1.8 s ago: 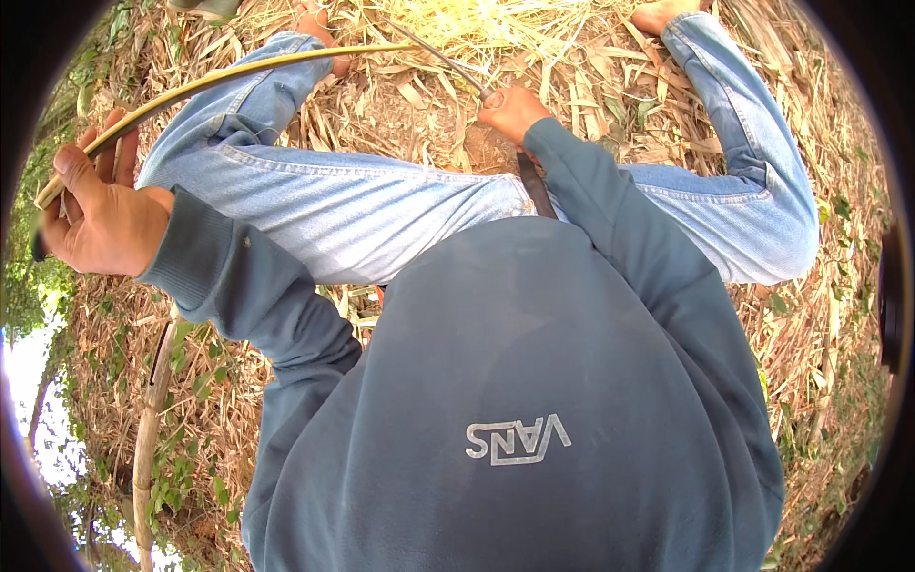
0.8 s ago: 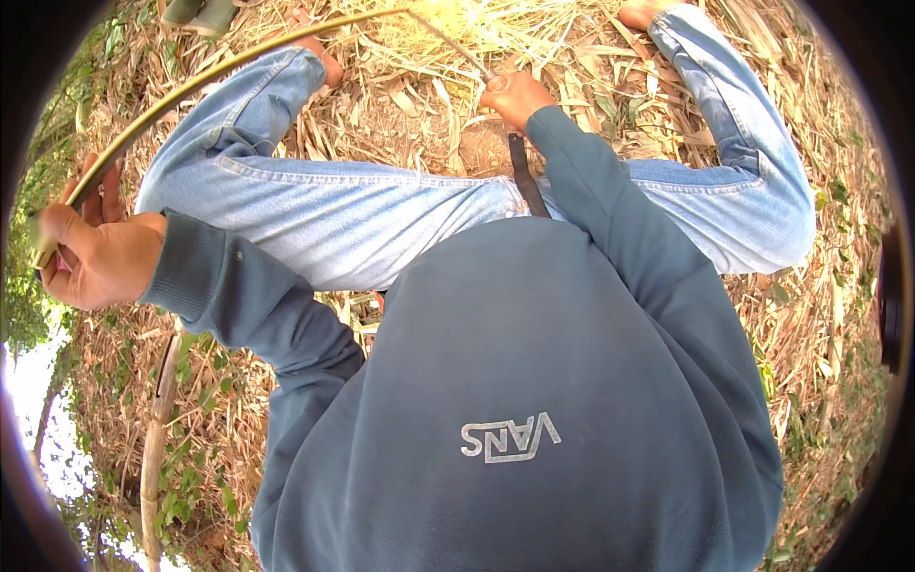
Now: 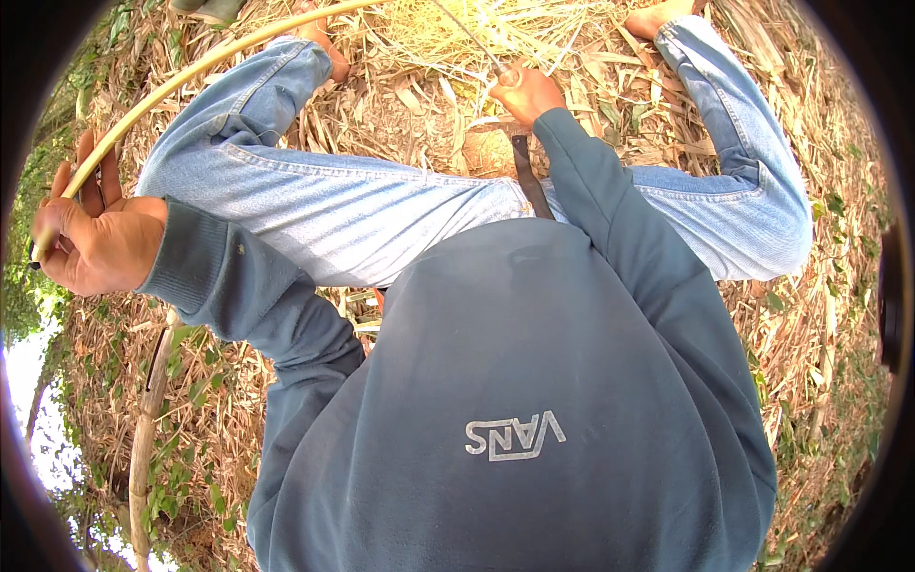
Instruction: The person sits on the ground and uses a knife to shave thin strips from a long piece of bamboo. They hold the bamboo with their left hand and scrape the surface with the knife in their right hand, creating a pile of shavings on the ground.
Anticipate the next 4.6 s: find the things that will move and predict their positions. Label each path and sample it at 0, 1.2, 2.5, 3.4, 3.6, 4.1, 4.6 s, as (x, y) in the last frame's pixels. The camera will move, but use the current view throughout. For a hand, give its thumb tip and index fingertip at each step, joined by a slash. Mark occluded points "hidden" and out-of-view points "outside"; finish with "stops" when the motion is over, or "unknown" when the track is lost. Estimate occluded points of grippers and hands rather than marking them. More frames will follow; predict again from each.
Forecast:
long bamboo strip: (200, 66) (457, 18) outside hidden outside outside outside
long-bladed knife: (489, 54) (522, 59) (521, 43) (532, 43) (519, 44) (405, 15) (435, 38)
left hand: (45, 210)/(54, 200) (127, 72)/(134, 33) unknown
right hand: (494, 89)/(507, 85) (540, 89)/(541, 98) (532, 89)/(556, 68) (538, 72)/(535, 96) (513, 74)/(520, 73) (424, 90)/(443, 70) (458, 102)/(469, 91)

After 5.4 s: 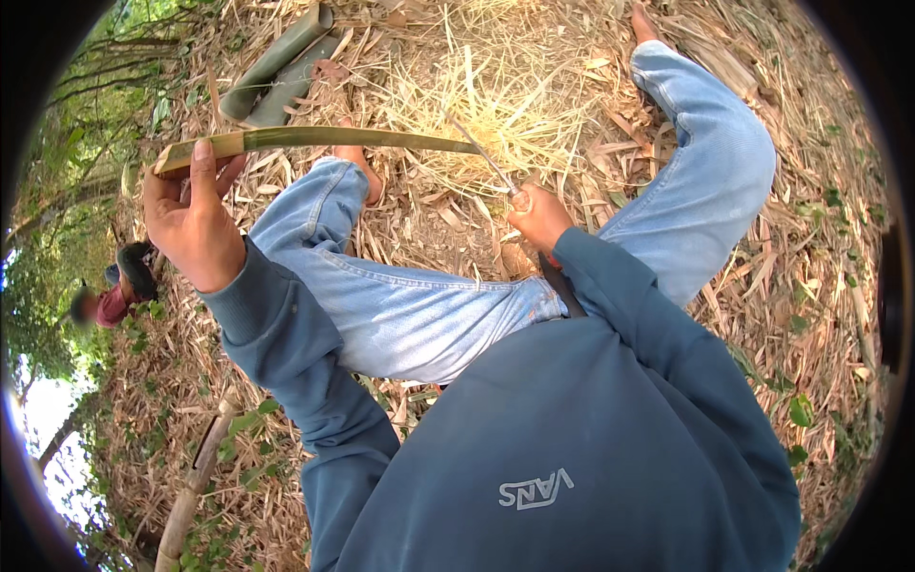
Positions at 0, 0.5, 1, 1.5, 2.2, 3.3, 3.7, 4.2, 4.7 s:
long bamboo strip: (326, 136) (321, 140) (303, 142) (307, 143) (311, 143) (316, 139) stops
long-bladed knife: (500, 173) (477, 173) (502, 177) (501, 157) (431, 176) (482, 177) (462, 170) (486, 174) (449, 182)
left hand: (202, 145)/(199, 142) (206, 149)/(201, 144) (179, 155)/(176, 147) (188, 153)/(195, 134) (207, 157)/(219, 138) (198, 148)/(208, 138) stops
right hand: (510, 211)/(516, 204) (499, 222)/(503, 213) (513, 216)/(521, 210) (511, 202)/(522, 196) (463, 229)/(472, 222) (494, 215)/(502, 212) (483, 218)/(488, 204) (492, 208)/(498, 207) (480, 223)/(483, 204)

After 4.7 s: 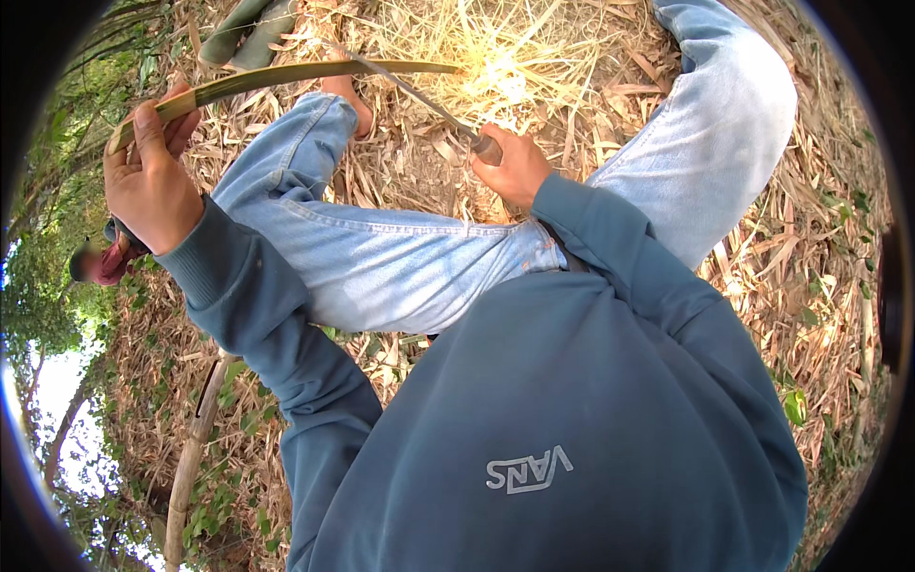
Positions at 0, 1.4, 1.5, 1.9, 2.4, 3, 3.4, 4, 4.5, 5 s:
long-bladed knife: (443, 113) (475, 110) (493, 111) (478, 109) (449, 114) (470, 103) (488, 107) (484, 114) (479, 113) (450, 113)
left hand: (142, 105)/(156, 98) (140, 107)/(154, 94) (140, 106)/(154, 97) (146, 115)/(160, 103) (147, 113)/(160, 103) (147, 108)/(157, 100) (151, 115)/(158, 90) (149, 119)/(159, 103) (149, 129)/(163, 100) (149, 141)/(161, 109)
right hand: (478, 158)/(482, 138) (492, 141)/(498, 144) (493, 143)/(500, 149) (483, 150)/(488, 145) (486, 151)/(490, 144) (500, 150)/(505, 147) (496, 149)/(503, 145) (489, 150)/(497, 151) (490, 151)/(496, 148) (475, 148)/(485, 145)

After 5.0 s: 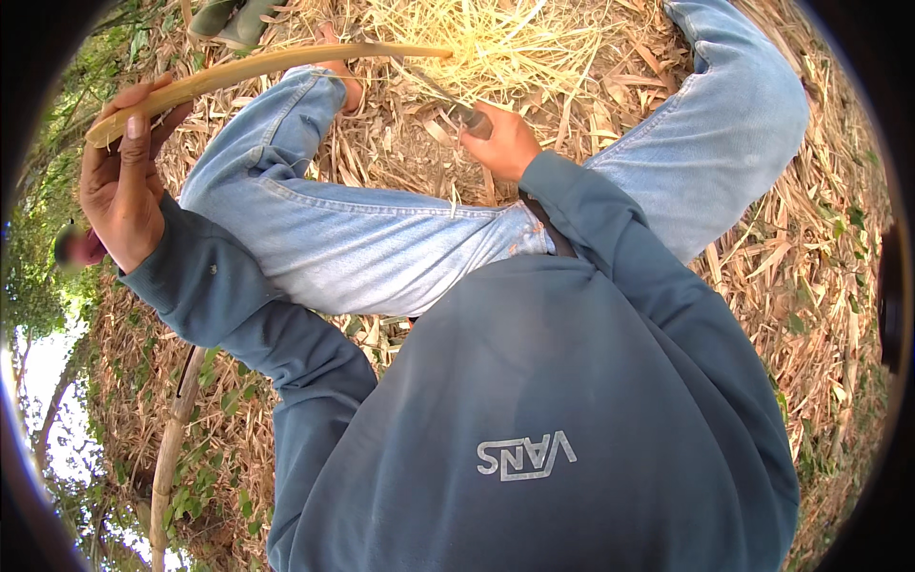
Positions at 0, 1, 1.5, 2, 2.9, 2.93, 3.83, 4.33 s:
long-bladed knife: (440, 93) (474, 87) (458, 88) (456, 89) (444, 92) (426, 89) (426, 88) (472, 96)
left hand: (128, 122)/(141, 89) (127, 107)/(143, 77) (126, 103)/(139, 79) (126, 105)/(138, 93) (123, 121)/(134, 97) (124, 124)/(135, 98) (126, 97)/(134, 82) (125, 95)/(133, 80)
right hand: (464, 129)/(475, 127) (482, 132)/(489, 134) (485, 125)/(494, 122) (475, 134)/(482, 131) (464, 135)/(475, 132) (460, 136)/(472, 131) (463, 138)/(471, 129) (484, 134)/(485, 136)

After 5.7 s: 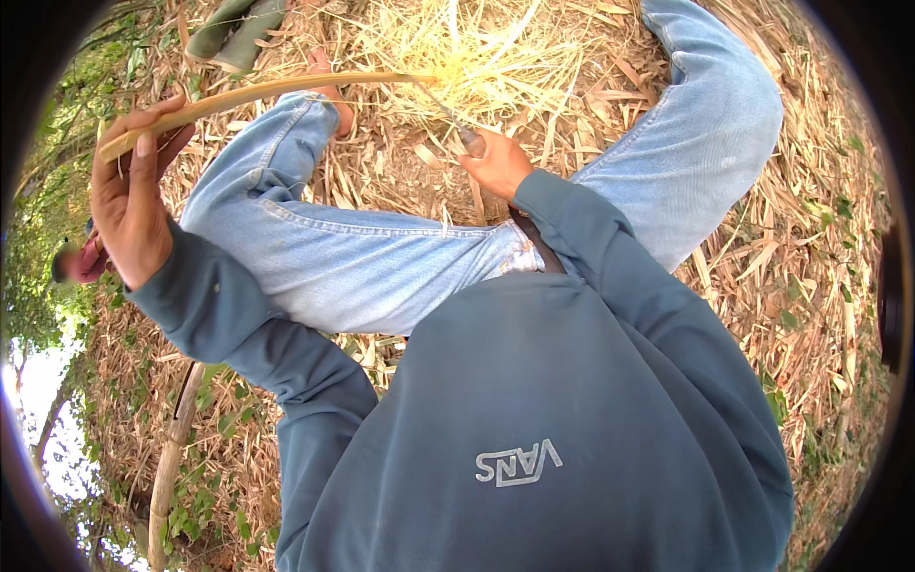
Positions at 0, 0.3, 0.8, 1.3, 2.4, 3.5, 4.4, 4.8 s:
long-bladed knife: (449, 113) (463, 117) (433, 113) (456, 114) (451, 113) (471, 113) (445, 115) (457, 110)
left hand: (138, 136)/(153, 108) (139, 138)/(152, 110) (139, 145)/(152, 118) (135, 121)/(152, 95) (132, 106)/(141, 94) (133, 110)/(136, 91) (134, 110)/(142, 92) (138, 102)/(147, 86)
right hand: (467, 156)/(471, 152) (471, 153)/(481, 155) (458, 164)/(465, 155) (478, 151)/(480, 150) (472, 150)/(479, 149) (480, 156)/(487, 163) (460, 157)/(470, 153) (473, 151)/(482, 156)

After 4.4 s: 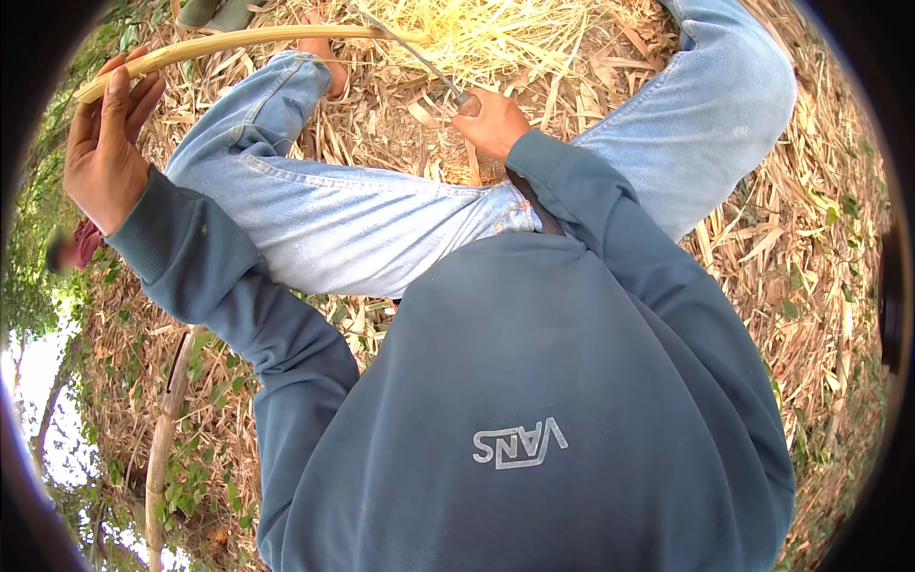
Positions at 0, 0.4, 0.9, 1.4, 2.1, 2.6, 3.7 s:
long bamboo strip: (246, 37) (253, 31) (247, 32) (247, 39) (239, 34) (238, 42) (278, 42)
long-bladed knife: (439, 74) (452, 70) (466, 72) (454, 72) (424, 70) (459, 76) (449, 66)
left hand: (113, 79)/(122, 62) (117, 71)/(127, 55) (116, 72)/(126, 56) (115, 82)/(125, 68) (116, 70)/(126, 65) (119, 73)/(125, 66) (125, 59)/(129, 57)
right hand: (454, 117)/(465, 114) (468, 112)/(478, 118) (477, 111)/(488, 111) (467, 115)/(477, 111) (450, 114)/(460, 107) (474, 112)/(478, 120) (464, 111)/(474, 107)

